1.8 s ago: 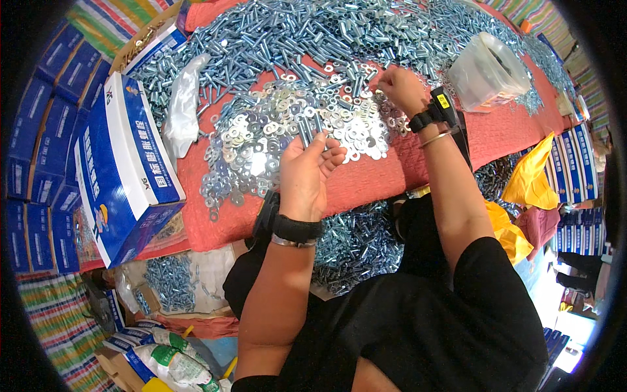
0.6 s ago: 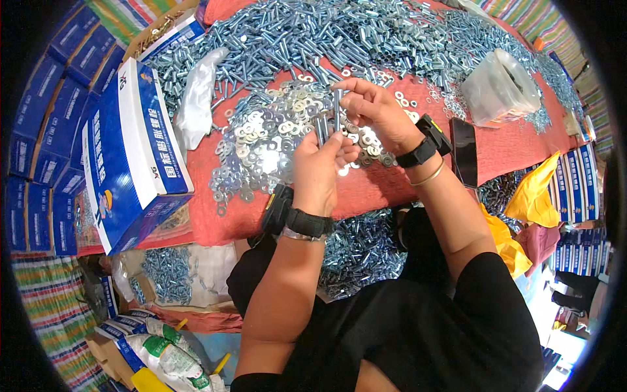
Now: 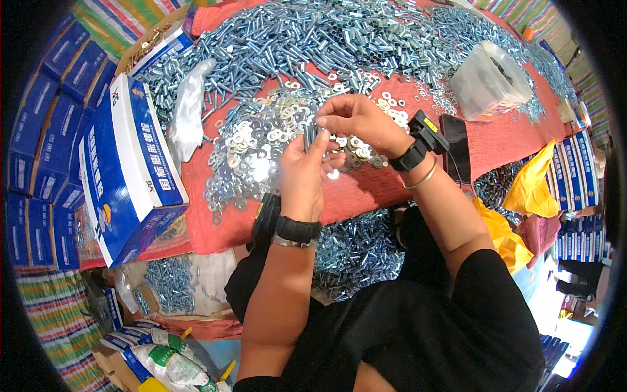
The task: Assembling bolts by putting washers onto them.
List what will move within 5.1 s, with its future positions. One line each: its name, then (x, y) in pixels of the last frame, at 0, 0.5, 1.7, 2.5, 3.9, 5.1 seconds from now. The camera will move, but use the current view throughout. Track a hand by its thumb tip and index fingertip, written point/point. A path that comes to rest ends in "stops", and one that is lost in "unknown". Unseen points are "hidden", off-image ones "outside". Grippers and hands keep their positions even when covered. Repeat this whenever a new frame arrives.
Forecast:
steel bolt sleeve: hidden (355, 80) (315, 106) hidden hidden hidden
left hand: (321, 132)/(326, 133) (334, 143)/(336, 141) (331, 134)/(335, 132) (324, 138)/(326, 132) (335, 136)/(338, 133) (360, 156)/(361, 153)
right hand: (324, 120)/(318, 121) (355, 85)/(354, 75) (326, 113)/(305, 93) (316, 123)/(319, 122) (326, 102)/(316, 98) (339, 154)/(339, 158)

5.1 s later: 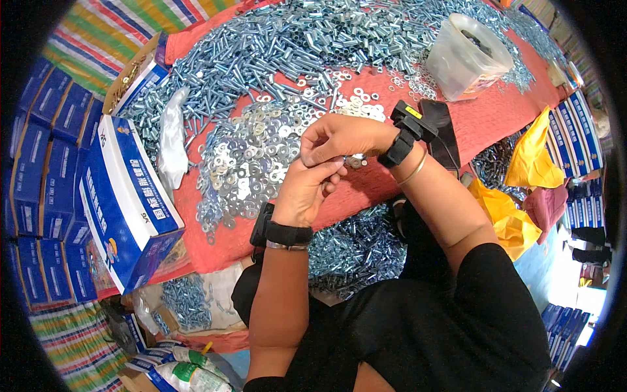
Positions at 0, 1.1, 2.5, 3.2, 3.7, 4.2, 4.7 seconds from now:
bunch of steel bolts: hidden (291, 147) (306, 139) (299, 139) (301, 140) (305, 138) (293, 147)
small metal washer: hidden hidden hidden hidden hidden (313, 103) (298, 139)
left hand: (335, 160)/(336, 156) (297, 144)/(305, 139) (317, 141)/(320, 133) (311, 141)/(313, 135) stops
right hand: (310, 163)/(312, 166) (368, 98)/(362, 91) (319, 116)/(313, 110) (361, 93)/(359, 87) (358, 98)/(358, 93) (319, 103)/(321, 101) (308, 135)/(307, 129)

